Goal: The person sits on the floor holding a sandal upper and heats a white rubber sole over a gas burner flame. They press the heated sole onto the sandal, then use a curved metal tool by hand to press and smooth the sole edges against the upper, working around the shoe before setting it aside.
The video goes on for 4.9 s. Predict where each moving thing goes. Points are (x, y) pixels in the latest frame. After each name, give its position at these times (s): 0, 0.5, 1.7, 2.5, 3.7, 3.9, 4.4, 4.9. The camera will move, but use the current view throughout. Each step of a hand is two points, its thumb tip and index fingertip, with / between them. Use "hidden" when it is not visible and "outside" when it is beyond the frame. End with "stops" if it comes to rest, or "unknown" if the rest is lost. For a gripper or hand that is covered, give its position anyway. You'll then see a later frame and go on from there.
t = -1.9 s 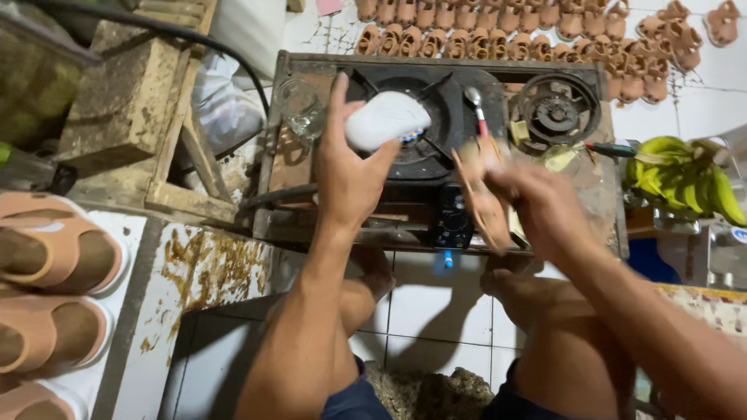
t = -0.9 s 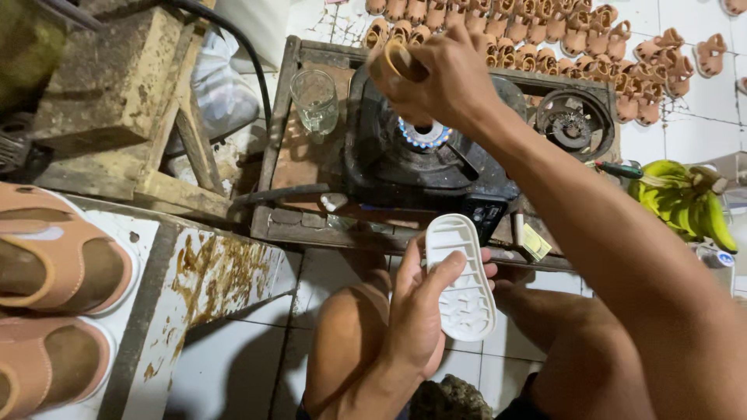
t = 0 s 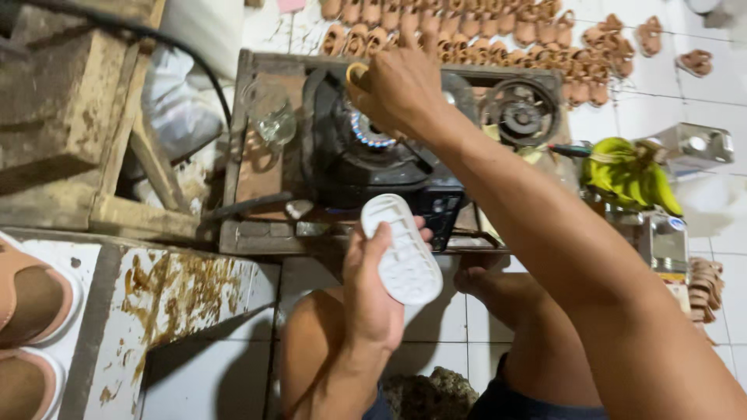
white rubber sole: (400, 249) (429, 301) outside outside outside outside outside outside
tan sandal upper on wooden last: (371, 91) (540, 281) outside outside outside outside outside outside
left hand: (381, 226)/(394, 210) (385, 277)/(421, 247) outside/(463, 395) outside outside outside outside outside
right hand: (351, 85)/(378, 85) (586, 258)/(523, 235) outside outside outside outside outside outside

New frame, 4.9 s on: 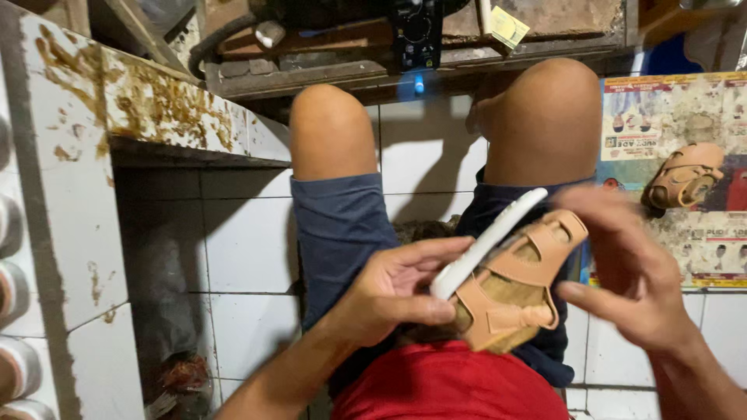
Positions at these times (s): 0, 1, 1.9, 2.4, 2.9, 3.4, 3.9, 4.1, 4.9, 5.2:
white rubber sole: (488, 243) (458, 278) (456, 292) (460, 231) (463, 136) (457, 127) (482, 274) (472, 220) (469, 230) (476, 215)
tan sandal upper on wooden last: (516, 283) (464, 328) (462, 331) (429, 263) (465, 111) (465, 102) (457, 214) (433, 236) (450, 271) (453, 246)
left hand: (447, 318)/(472, 247) (425, 290)/(454, 293) (457, 341)/(461, 294) (425, 236)/(422, 177) (474, 159)/(473, 72) (482, 136)/(474, 77) (501, 261)/(451, 162) (414, 214)/(429, 165) (460, 278)/(455, 213) (478, 271)/(461, 203)
right hand: (554, 294)/(571, 219) (471, 333)/(482, 285) (464, 335)/(486, 255) (447, 337)/(432, 272) (491, 162)/(530, 100) (502, 140)/(512, 102) (483, 250)/(462, 223) (460, 315)/(475, 228) (497, 258)/(488, 220) (513, 259)/(505, 218)

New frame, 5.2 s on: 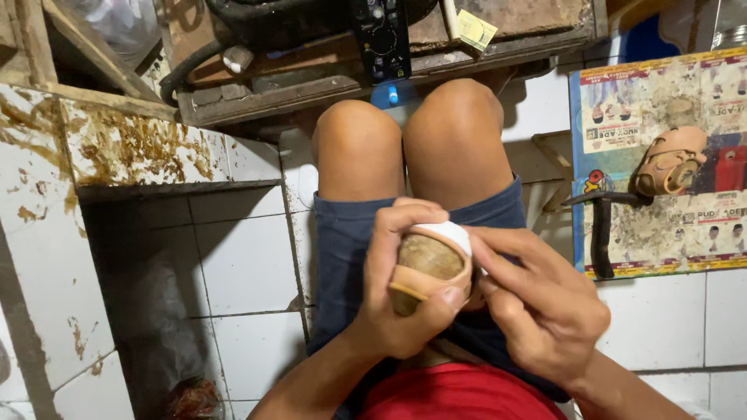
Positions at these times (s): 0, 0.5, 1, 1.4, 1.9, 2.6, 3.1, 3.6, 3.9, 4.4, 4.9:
white rubber sole: (451, 237) (463, 273) (459, 246) (455, 242) (454, 244) (457, 248) (455, 238) (467, 241) (468, 278) (465, 263) (469, 254)
tan sandal upper on wooden last: (430, 271) (463, 341) (431, 260) (424, 253) (423, 253) (426, 254) (424, 248) (455, 281) (446, 301) (460, 286) (440, 273)
dark curved metal cobbler's hammer: (602, 217) (604, 213) (599, 224) (540, 211) (547, 242) (562, 282) (575, 314) (614, 293) (580, 269) (566, 224) (556, 218)
left hand: (457, 295)/(433, 227) (516, 344)/(439, 296) (420, 245)/(427, 191) (414, 236)/(434, 198) (409, 231)/(436, 200) (403, 230)/(430, 191) (387, 218)/(409, 186) (396, 231)/(433, 218) (468, 329)/(464, 283) (475, 309)/(459, 272) (461, 269)/(456, 254)
right hand: (492, 279)/(478, 240) (586, 218)/(616, 182) (577, 208)/(572, 190) (488, 226)/(465, 209) (497, 265)/(472, 243) (512, 302)/(482, 283) (523, 308)/(502, 280) (583, 281)/(543, 250) (552, 274)/(507, 266) (515, 272)/(484, 259) (510, 253)/(483, 232)

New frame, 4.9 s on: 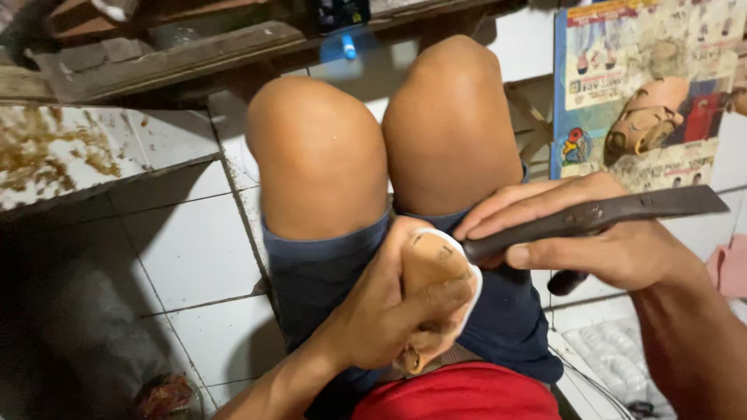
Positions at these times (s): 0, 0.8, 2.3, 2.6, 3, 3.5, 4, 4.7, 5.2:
white rubber sole: (469, 266) (475, 264) (441, 211) (437, 210) (432, 208) (441, 215) (445, 222) (467, 237) (467, 246)
tan sandal upper on wooden last: (435, 292) (435, 285) (415, 254) (414, 258) (411, 258) (415, 264) (438, 261) (463, 265) (470, 274)
dark curved metal cobbler's hammer: (580, 224) (594, 313) (572, 289) (571, 279) (573, 268) (576, 234) (598, 226) (620, 214) (615, 208)
left hand: (463, 290)/(450, 262) (437, 245)/(433, 226) (414, 231)/(417, 205) (426, 237)/(416, 207) (425, 239)/(414, 210) (433, 242)/(422, 218) (464, 272)/(446, 240) (481, 287)/(466, 244) (480, 297)/(466, 263)
right hand: (517, 260)/(481, 234) (514, 313)/(493, 280) (497, 281)/(483, 250) (489, 273)/(473, 244) (490, 263)/(474, 235) (507, 250)/(480, 222) (525, 264)/(492, 236) (540, 262)/(500, 245) (523, 270)/(501, 260)

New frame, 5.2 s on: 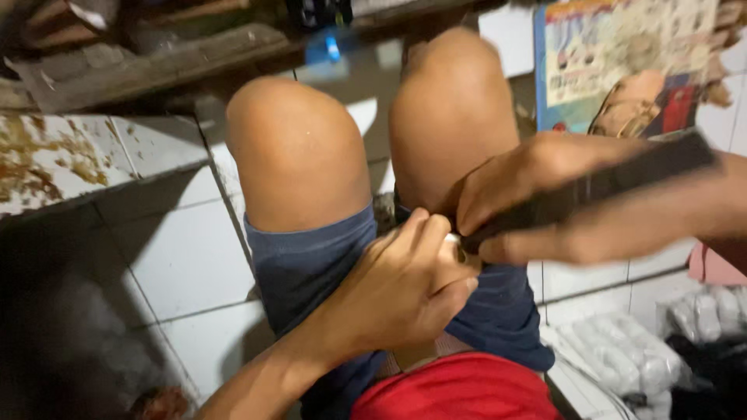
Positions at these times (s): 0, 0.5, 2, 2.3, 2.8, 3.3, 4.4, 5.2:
white rubber sole: (452, 239) (397, 156) (413, 208) (414, 205) (414, 195) (418, 189) (441, 217) (490, 248)
tan sandal upper on wooden last: (455, 266) (351, 183) (380, 239) (378, 234) (379, 228) (386, 227) (458, 269) (498, 299)
dark curved metal cobbler's hammer: (587, 196) (542, 255) (571, 232) (550, 245) (541, 207) (561, 198) (566, 181) (658, 252)
left hand: (465, 288)/(451, 255) (366, 208)/(293, 121) (405, 222)/(341, 141) (378, 221)/(370, 157) (382, 222)/(390, 161) (383, 211)/(394, 156) (502, 362)/(449, 188) (538, 377)/(514, 229)
right hand: (504, 260)/(484, 251) (533, 244)/(483, 210) (520, 258)/(478, 239) (485, 262)/(460, 237) (473, 241)/(442, 217) (490, 232)/(457, 209) (543, 161)/(556, 141) (493, 350)/(562, 247)

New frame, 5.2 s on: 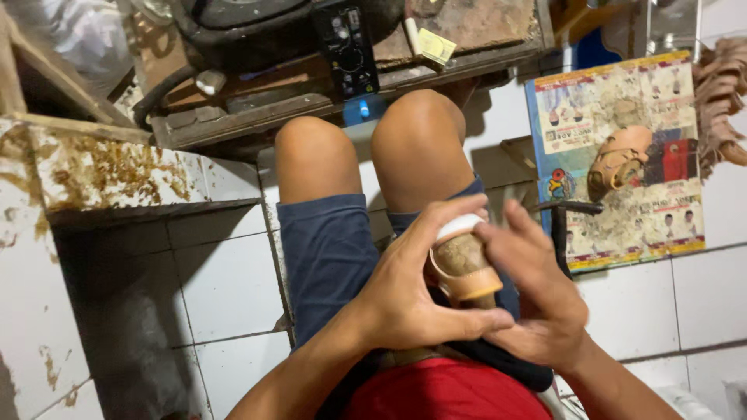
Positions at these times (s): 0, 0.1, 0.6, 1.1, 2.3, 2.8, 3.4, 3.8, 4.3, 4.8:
white rubber sole: (458, 226) (468, 244) (459, 282) (481, 185) (492, 209) (479, 239) (468, 257) (477, 268) (481, 272) (483, 233)
tan sandal upper on wooden last: (465, 266) (470, 284) (458, 317) (483, 113) (500, 146) (493, 277) (476, 304) (480, 311) (486, 313) (530, 261)
left hand: (498, 330)/(473, 211) (496, 340)/(483, 236) (503, 360)/(490, 268) (483, 191)/(495, 148) (497, 233)/(500, 158) (513, 291)/(483, 209) (480, 293)/(447, 266) (490, 311)/(439, 270) (485, 324)/(446, 259) (490, 308)/(458, 213)
right hand: (468, 319)/(506, 221) (472, 339)/(492, 212) (469, 362)/(461, 251) (485, 245)/(535, 166) (543, 203)/(506, 149) (478, 294)/(532, 281) (471, 338)/(512, 313) (488, 347)/(517, 318) (505, 341)/(514, 325) (545, 295)/(580, 264)

